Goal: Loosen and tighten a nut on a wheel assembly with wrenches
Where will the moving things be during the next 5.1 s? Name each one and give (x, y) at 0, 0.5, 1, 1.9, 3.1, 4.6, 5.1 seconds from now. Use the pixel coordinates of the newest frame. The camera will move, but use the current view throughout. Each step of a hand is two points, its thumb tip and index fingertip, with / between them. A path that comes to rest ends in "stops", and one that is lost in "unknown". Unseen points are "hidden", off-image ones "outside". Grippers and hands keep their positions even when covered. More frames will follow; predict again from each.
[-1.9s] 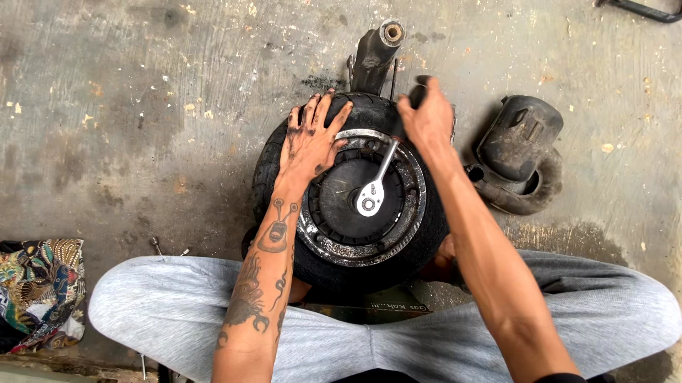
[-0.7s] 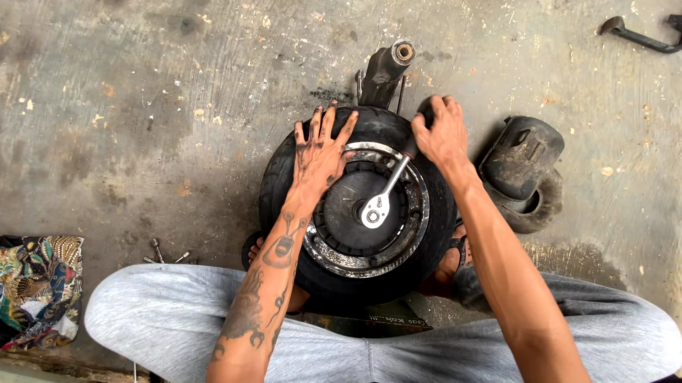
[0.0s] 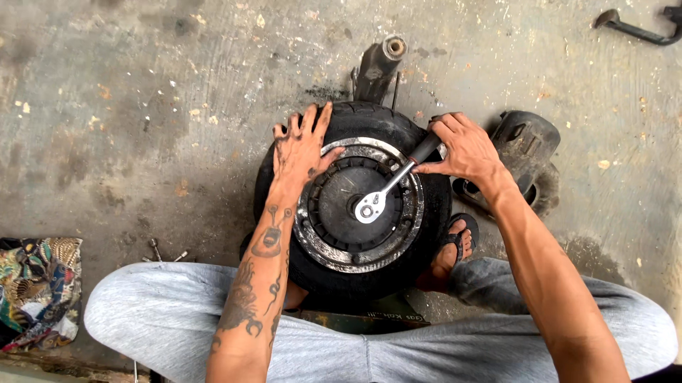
chrome ratchet wrench with black grip: (403, 172) (413, 208) (412, 224) (403, 241) (407, 192) (409, 234) (412, 224)
left hand: (341, 151)/(328, 103) (383, 159)/(393, 113) (363, 230)/(370, 175) (377, 205)/(385, 180) (371, 219)/(384, 180) (375, 206)/(371, 168) (372, 201)/(377, 177)
right hand: (416, 170)/(435, 136) (425, 217)/(454, 201) (421, 237)/(451, 238) (409, 266)/(424, 271) (420, 195)/(445, 172) (420, 255)/(429, 252) (457, 223)/(461, 228)

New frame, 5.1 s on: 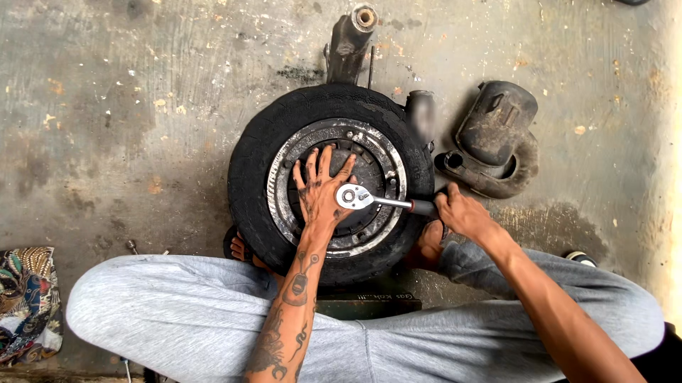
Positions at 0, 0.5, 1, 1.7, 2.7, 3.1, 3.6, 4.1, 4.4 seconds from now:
chrome ratchet wrench with black grip: (394, 203) (394, 201) (390, 210) (386, 220) (378, 233) (389, 220) (398, 191) (390, 172) (386, 175)
left hand: (351, 182)/(354, 158) (354, 180)/(356, 156) (352, 183)/(355, 160) (348, 200)/(336, 148) (348, 181)/(350, 147) (357, 185)/(339, 150) (363, 144)/(369, 131) (363, 118)/(333, 86) (346, 107)/(323, 98)
right hand: (438, 198)/(443, 203) (429, 176)/(445, 178) (404, 235)/(423, 218) (390, 244)/(408, 246) (376, 259)/(385, 262) (389, 235)/(409, 244) (398, 199)/(427, 187) (391, 183)/(413, 158) (388, 182)/(410, 156)

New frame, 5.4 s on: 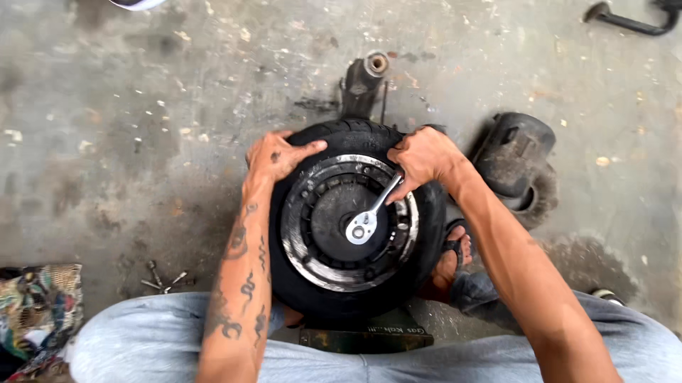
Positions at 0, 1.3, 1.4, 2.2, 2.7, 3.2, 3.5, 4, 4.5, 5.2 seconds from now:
chrome ratchet wrench with black grip: (388, 191) (369, 177) (366, 176) (356, 168) (356, 168) (356, 168) (356, 168) (356, 168) (354, 185) (367, 171)
left hand: (319, 144)/(295, 139) (303, 159)/(283, 159) (299, 158)/(280, 156) (298, 156)/(286, 154) (300, 159)/(284, 149) (304, 164)/(283, 162) (295, 161)/(276, 156) (295, 147)/(276, 145) (300, 151)/(288, 154) (300, 140)/(281, 140)
right hand: (390, 203)/(406, 165) (357, 119)/(374, 107) (354, 117)/(374, 109) (277, 125)/(290, 135) (265, 111)/(274, 125) (215, 121)/(229, 139) (262, 107)/(268, 122) (208, 95)/(221, 119) (321, 110)/(319, 131) (369, 111)/(377, 102)

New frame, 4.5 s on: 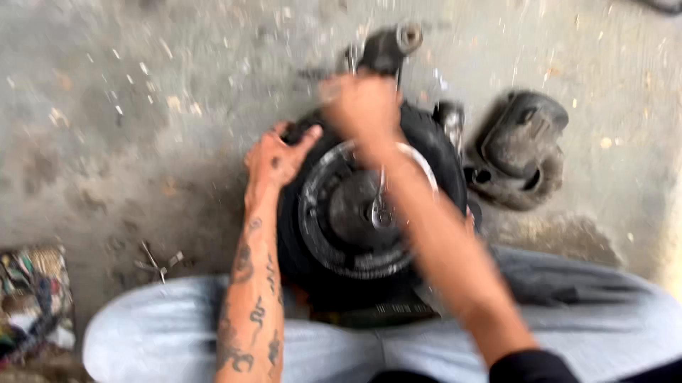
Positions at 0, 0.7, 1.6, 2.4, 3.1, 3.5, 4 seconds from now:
chrome ratchet wrench with black grip: (384, 170) (395, 155) (364, 162) stops
left hand: (318, 129)/(300, 131) (325, 119)/(296, 117) (333, 132)/(299, 134) (347, 133)/(318, 133) (311, 148)/(295, 147) (325, 139)/(308, 139) (324, 134)/(293, 134)
right hand: (345, 84)/(341, 108) (399, 87)/(407, 76) (326, 73)/(328, 91) (464, 204)/(466, 213) (526, 191)/(482, 196) (493, 178)/(471, 193) (453, 192)/(449, 210)

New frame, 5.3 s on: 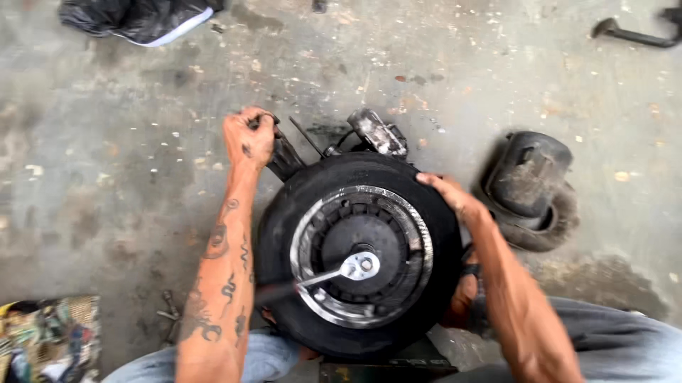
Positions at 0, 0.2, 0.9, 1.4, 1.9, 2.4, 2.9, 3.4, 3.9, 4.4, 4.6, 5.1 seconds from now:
chrome ratchet wrench with black grip: (312, 281) (312, 281) (312, 281) (327, 258) (331, 283) (328, 280) (316, 289) (330, 269) (358, 241) (409, 224) (410, 223) (425, 230)
scooter wheel assembly with black tire: (360, 253) (360, 257) (372, 236) (365, 232) (368, 239) (368, 239) (368, 239) (368, 239) (367, 240) stops
left hand: (265, 118)/(275, 122) (250, 133)/(261, 138) (289, 144)/(245, 112) (335, 248)/(331, 237) (345, 266)/(332, 266) (327, 261)/(330, 246) (324, 258)/(321, 238) (325, 247)/(304, 197) (350, 212)/(335, 193) (341, 220)/(345, 198) (333, 216)/(353, 194) (331, 214)/(356, 196)
right hand: (408, 179)/(408, 182) (374, 163)/(383, 160) (439, 193)/(448, 196) (438, 205)/(459, 206) (389, 235)/(390, 238) (383, 238)/(382, 234) (378, 244)/(381, 234) (341, 244)/(349, 235) (358, 212)/(366, 213) (393, 202)/(402, 195) (387, 208)/(396, 196) (390, 203)/(397, 194)

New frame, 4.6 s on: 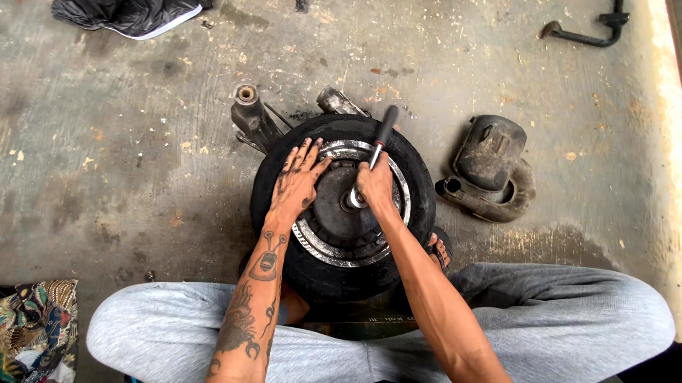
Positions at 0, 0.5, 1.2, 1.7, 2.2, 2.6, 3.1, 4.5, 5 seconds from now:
chrome ratchet wrench with black grip: (375, 155) (380, 160) (373, 160) (368, 159) (381, 161) (389, 174) (390, 176) (383, 167) (392, 181)
left hand: (311, 179)/(329, 159) (309, 177)/(332, 161) (308, 179)/(329, 163) (303, 199)/(312, 171) (305, 189)/(316, 161) (290, 165)/(257, 166) (284, 166)/(265, 174) (276, 184)/(256, 195) (278, 160)/(247, 167)
right hand: (359, 167)/(368, 160) (362, 164)/(368, 160) (362, 156)/(365, 159) (360, 127)/(363, 140) (382, 125)/(398, 124) (415, 144)/(411, 146) (395, 181)/(412, 158) (391, 173)/(403, 143) (395, 189)/(415, 168)

